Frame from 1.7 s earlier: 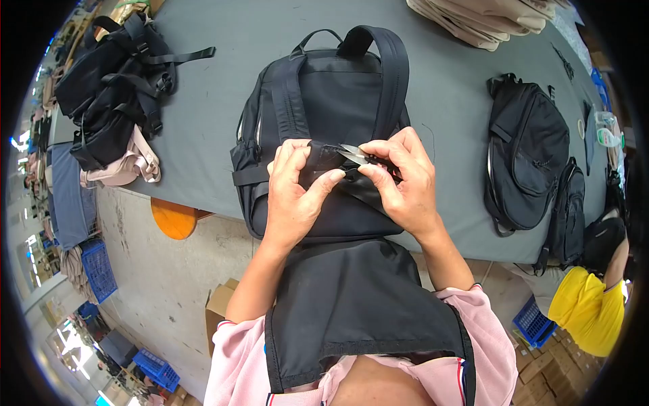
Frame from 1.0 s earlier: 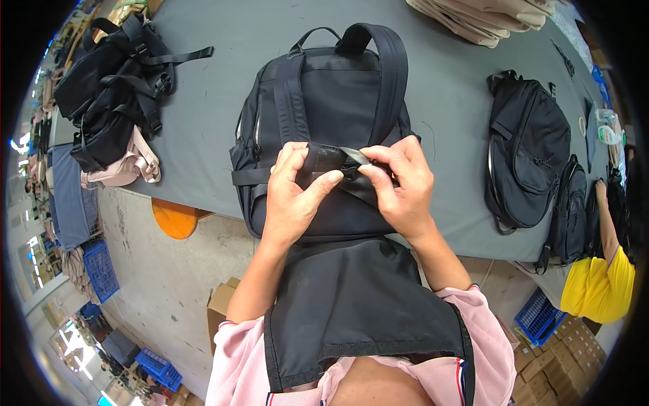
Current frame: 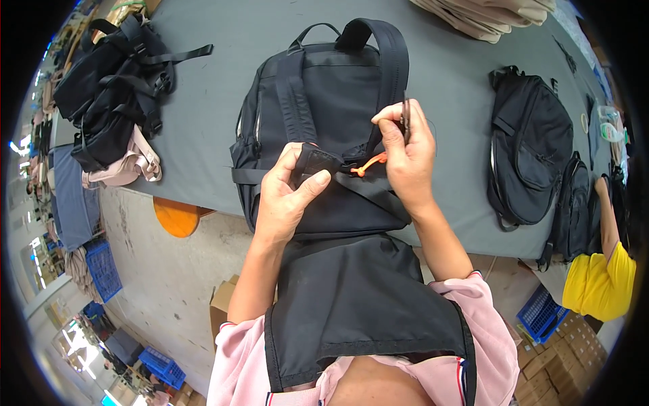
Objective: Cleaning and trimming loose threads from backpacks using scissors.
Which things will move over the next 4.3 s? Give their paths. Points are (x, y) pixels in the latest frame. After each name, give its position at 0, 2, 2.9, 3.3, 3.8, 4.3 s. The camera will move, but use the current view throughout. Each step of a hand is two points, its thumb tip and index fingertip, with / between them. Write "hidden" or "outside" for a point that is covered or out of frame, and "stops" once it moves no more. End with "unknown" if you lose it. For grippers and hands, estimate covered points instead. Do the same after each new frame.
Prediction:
black backpack: (324, 134) (316, 140) (290, 139) (280, 136) stops
thread snips with orange cord: (406, 120) (319, 157) (333, 117) (309, 139) (311, 149) (307, 152)
left hand: (331, 176)/(325, 160) (314, 207)/(295, 192) (261, 159)/(267, 151) (252, 134)/(277, 126) (270, 150)/(287, 138) (274, 154)/(287, 138)
right hand: (382, 117)/(381, 122) (301, 165)/(311, 150) (297, 107)/(285, 118) (306, 143)/(308, 124) (309, 153)/(311, 138) (310, 156)/(310, 144)

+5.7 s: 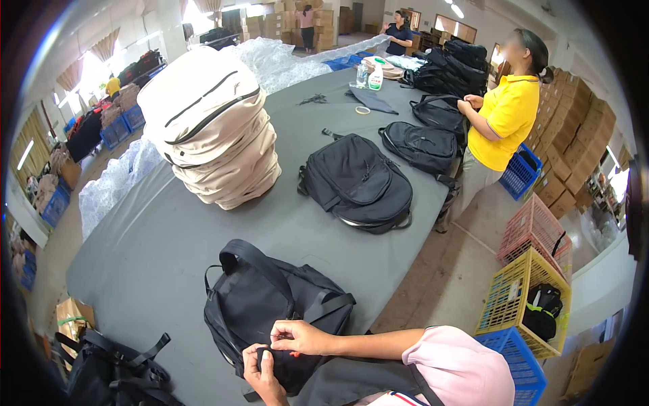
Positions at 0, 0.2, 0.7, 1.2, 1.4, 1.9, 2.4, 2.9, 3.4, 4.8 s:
thread snips with orange cord: (278, 340) (279, 337) (282, 334) (287, 332) (284, 334) (285, 331) (284, 334) (285, 332) (284, 333) (283, 323)
left hand: (269, 353)/(270, 352) (264, 348)/(271, 349) (265, 345)/(274, 346) (264, 344)/(272, 343) (266, 345)/(273, 345) (267, 341)/(274, 340) (264, 343)/(272, 341) (265, 342)/(274, 340) (267, 342)/(275, 339) (261, 338)/(267, 334)
right hand: (273, 346)/(276, 344) (275, 344)/(279, 342) (277, 341)/(280, 340) (277, 340)/(285, 342) (277, 341)/(282, 341) (283, 342)/(275, 337) (281, 344)/(273, 340) (281, 341)/(274, 338) (282, 342)/(275, 339) (275, 333)/(270, 332)

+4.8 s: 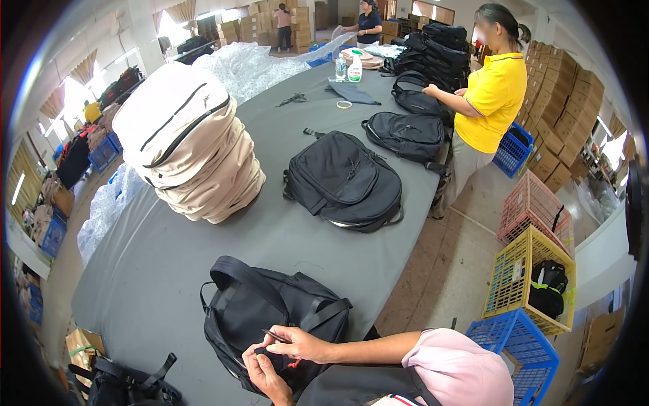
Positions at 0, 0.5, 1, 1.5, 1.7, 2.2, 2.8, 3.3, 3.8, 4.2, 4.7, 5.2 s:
black backpack: (276, 325) (273, 323) (273, 329) (261, 341) (259, 343) (258, 346) (262, 342) (261, 345) (247, 357) (248, 355) stops
thread snips with orange cord: (278, 337) (275, 333) (279, 325) (282, 329) (280, 327) (268, 318) (281, 341) (270, 369) (263, 369) (265, 370) (268, 367) (275, 373)
left hand: (258, 354)/(264, 349) (257, 350)/(263, 343) (242, 335)/(248, 325) (241, 338)/(248, 332) (237, 333)/(247, 329) (239, 324)/(243, 315) (217, 387)/(223, 382) (255, 395)/(258, 393) (245, 389)/(242, 389) (249, 386)/(239, 377) (251, 383)/(243, 375) (256, 384)/(248, 373)
right hand: (271, 348)/(266, 347) (271, 342)/(265, 341) (272, 333)/(265, 330) (274, 338)/(268, 337) (272, 337)/(261, 332) (269, 327)/(262, 314) (275, 348)/(269, 347) (271, 376)/(264, 371) (267, 373)/(255, 365) (269, 372)/(259, 368) (271, 369)/(263, 365) (280, 373)/(268, 369)

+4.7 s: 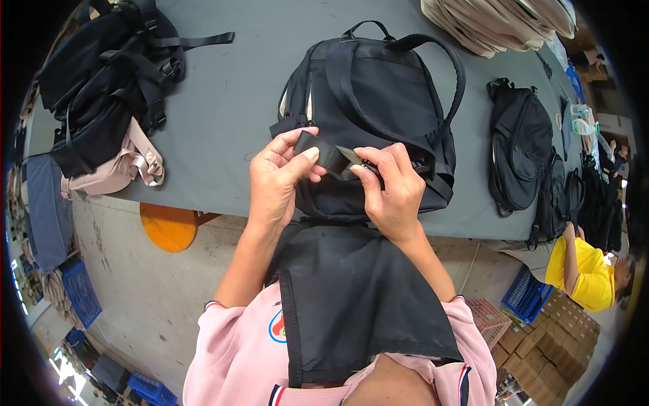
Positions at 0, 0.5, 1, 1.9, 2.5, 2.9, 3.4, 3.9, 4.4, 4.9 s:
black backpack: (367, 124) (365, 127) (363, 127) (377, 128) (376, 125) (373, 125) (371, 126) (360, 131) (377, 136) (406, 147)
thread snips with orange cord: (361, 162) (358, 175) (359, 180) (400, 146) (377, 175) (378, 180) (391, 177) (392, 197) (374, 237) (412, 240)
left hand: (314, 150)/(313, 130) (315, 157)/(320, 135) (323, 165)/(333, 144) (330, 181)/(340, 175) (334, 176)/(341, 173) (333, 177)/(339, 174) (331, 172)/(336, 168) (301, 148)/(310, 133) (356, 187)/(346, 174) (397, 187)/(388, 168)
right hand: (357, 167)/(363, 154) (357, 181)/(363, 165) (359, 188)/(363, 174) (372, 161)/(375, 150) (371, 179)/(379, 163) (373, 183)/(381, 167) (381, 179)/(388, 165) (377, 197)/(384, 181) (377, 230)/(378, 212) (412, 232)/(423, 220)

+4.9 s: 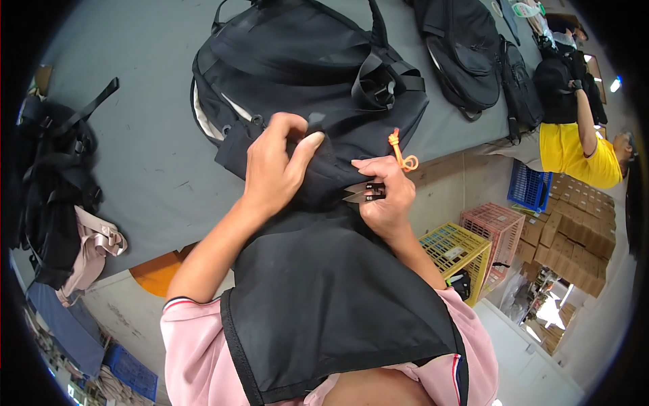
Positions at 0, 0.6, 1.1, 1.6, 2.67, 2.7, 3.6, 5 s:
black backpack: (309, 96) (305, 89) (301, 94) (301, 97) (300, 95) (301, 95) (308, 77) (295, 80)
thread snips with orange cord: (366, 193) (376, 185) (366, 161) (359, 169) (353, 157) (353, 157) (349, 161) (389, 104)
left hand: (320, 144)/(300, 129) (315, 172)/(315, 167) (314, 171)/(308, 176) (317, 174)/(311, 179) (315, 177)/(311, 179) (315, 177)/(311, 179) (294, 163)/(293, 166) (370, 75)/(366, 66)
right hand: (365, 183)/(367, 168) (354, 175)/(370, 168) (368, 172)/(371, 150) (371, 176)/(375, 162) (368, 157)/(372, 145) (369, 156)/(372, 145) (364, 162)/(370, 155) (365, 98)/(367, 93)

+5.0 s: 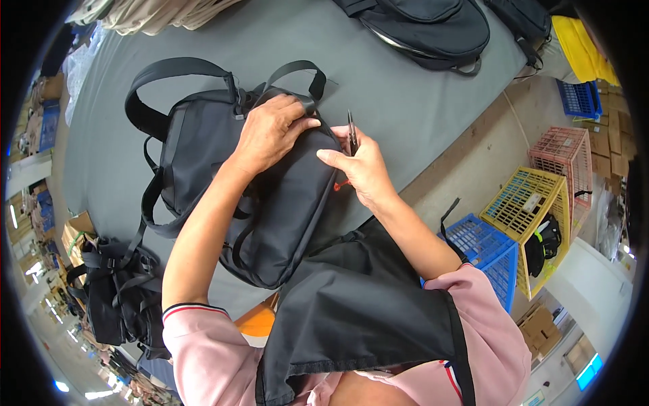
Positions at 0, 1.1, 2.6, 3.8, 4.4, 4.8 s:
black backpack: (248, 178) (257, 199) (259, 197) stops
thread snips with orange cord: (352, 135) (339, 175) (340, 172) (337, 173) (345, 158) (349, 164)
left hand: (313, 122)/(305, 113) (300, 152)/(297, 174) (299, 149)/(300, 164) (296, 149)/(299, 160) (295, 148)/(296, 160) (291, 152)/(295, 154)
right hand: (320, 151)/(327, 134) (356, 181)/(342, 165) (354, 178)/(342, 165) (351, 178)/(344, 164) (343, 171)/(336, 156) (346, 173)/(337, 163)

